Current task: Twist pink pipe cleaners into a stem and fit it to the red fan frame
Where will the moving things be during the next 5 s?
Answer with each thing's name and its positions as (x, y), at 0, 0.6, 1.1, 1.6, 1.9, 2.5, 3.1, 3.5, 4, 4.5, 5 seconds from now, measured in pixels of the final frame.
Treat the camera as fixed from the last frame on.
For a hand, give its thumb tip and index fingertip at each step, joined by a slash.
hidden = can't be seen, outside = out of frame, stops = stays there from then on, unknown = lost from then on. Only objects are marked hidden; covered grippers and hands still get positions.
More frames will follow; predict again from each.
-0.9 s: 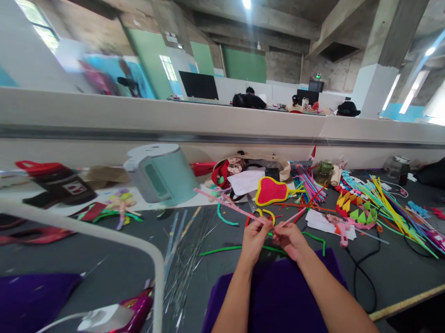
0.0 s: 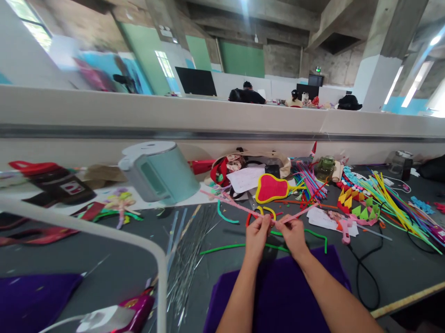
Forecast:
twisted pink pipe cleaners: (259, 216) (254, 214) (258, 216) (260, 217) (255, 216) (256, 215) (257, 217) (246, 214) (257, 216) (256, 216) (247, 215)

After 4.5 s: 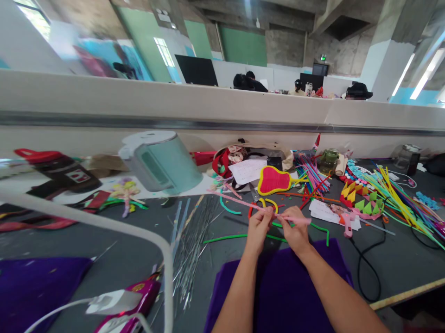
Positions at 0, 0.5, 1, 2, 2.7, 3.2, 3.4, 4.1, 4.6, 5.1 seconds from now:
twisted pink pipe cleaners: (257, 207) (248, 206) (257, 207) (248, 207) (253, 208) (258, 202) (256, 204) (256, 205) (242, 203) (251, 206)

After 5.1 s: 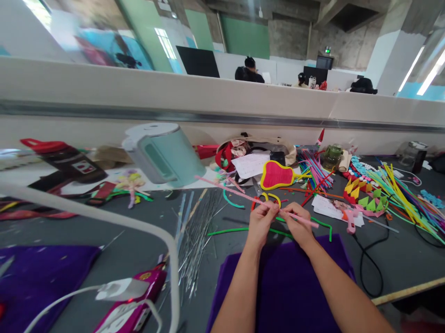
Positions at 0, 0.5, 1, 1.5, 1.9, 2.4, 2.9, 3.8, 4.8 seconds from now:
twisted pink pipe cleaners: (254, 200) (257, 200) (244, 197) (251, 201) (255, 199) (241, 197) (247, 201) (250, 202) (245, 202)

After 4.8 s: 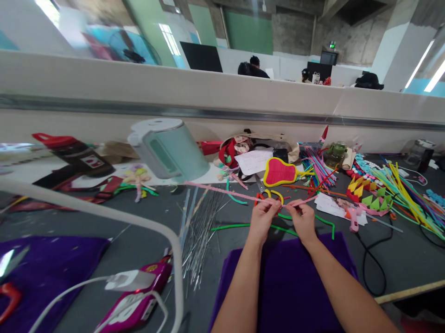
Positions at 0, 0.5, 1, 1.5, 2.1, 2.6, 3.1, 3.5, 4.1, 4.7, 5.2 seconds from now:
twisted pink pipe cleaners: (248, 198) (252, 201) (240, 200) (241, 200) (247, 198) (251, 200) (237, 197) (256, 195) (248, 196) (237, 193) (250, 193)
right hand: (288, 205)/(287, 208) (291, 205)/(289, 207) (290, 204)/(289, 206) (288, 206)/(289, 208) (288, 206)/(287, 208) (290, 205)/(288, 209) (287, 209)/(288, 212) (286, 211)/(281, 216) (288, 206)/(288, 210) (286, 210)/(288, 213) (286, 210)/(283, 215)

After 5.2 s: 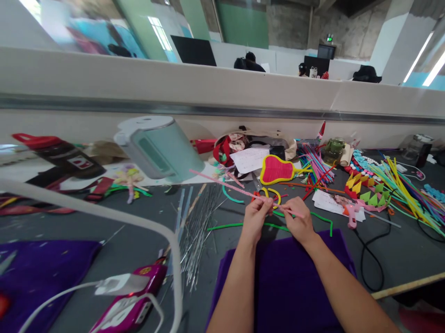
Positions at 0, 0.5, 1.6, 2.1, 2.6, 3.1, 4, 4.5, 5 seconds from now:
twisted pink pipe cleaners: (245, 192) (239, 195) (241, 190) (238, 191) (236, 190) (234, 193) (233, 191) (246, 183) (246, 184)
right hand: (283, 208)/(280, 213) (284, 204)/(287, 208) (282, 210)/(282, 214) (283, 206)/(287, 210) (281, 212)/(287, 213) (287, 202)/(286, 207) (285, 207)/(288, 215) (283, 205)/(285, 213) (281, 209)/(283, 218)

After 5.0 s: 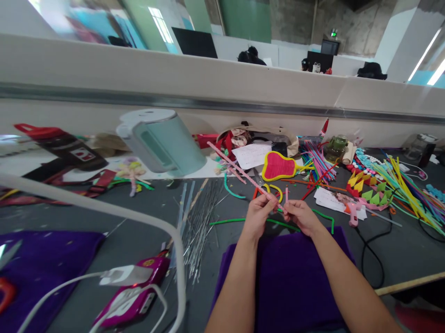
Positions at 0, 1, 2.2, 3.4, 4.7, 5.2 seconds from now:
twisted pink pipe cleaners: (249, 179) (258, 178) (258, 181) (249, 180) (247, 183) (230, 176)
left hand: (278, 200)/(276, 206) (277, 198)/(273, 204) (274, 198)/(273, 203) (272, 194)/(270, 199) stops
right hand: (283, 205)/(285, 214) (282, 203)/(280, 213) (278, 210)/(280, 218) (284, 199)/(282, 208) stops

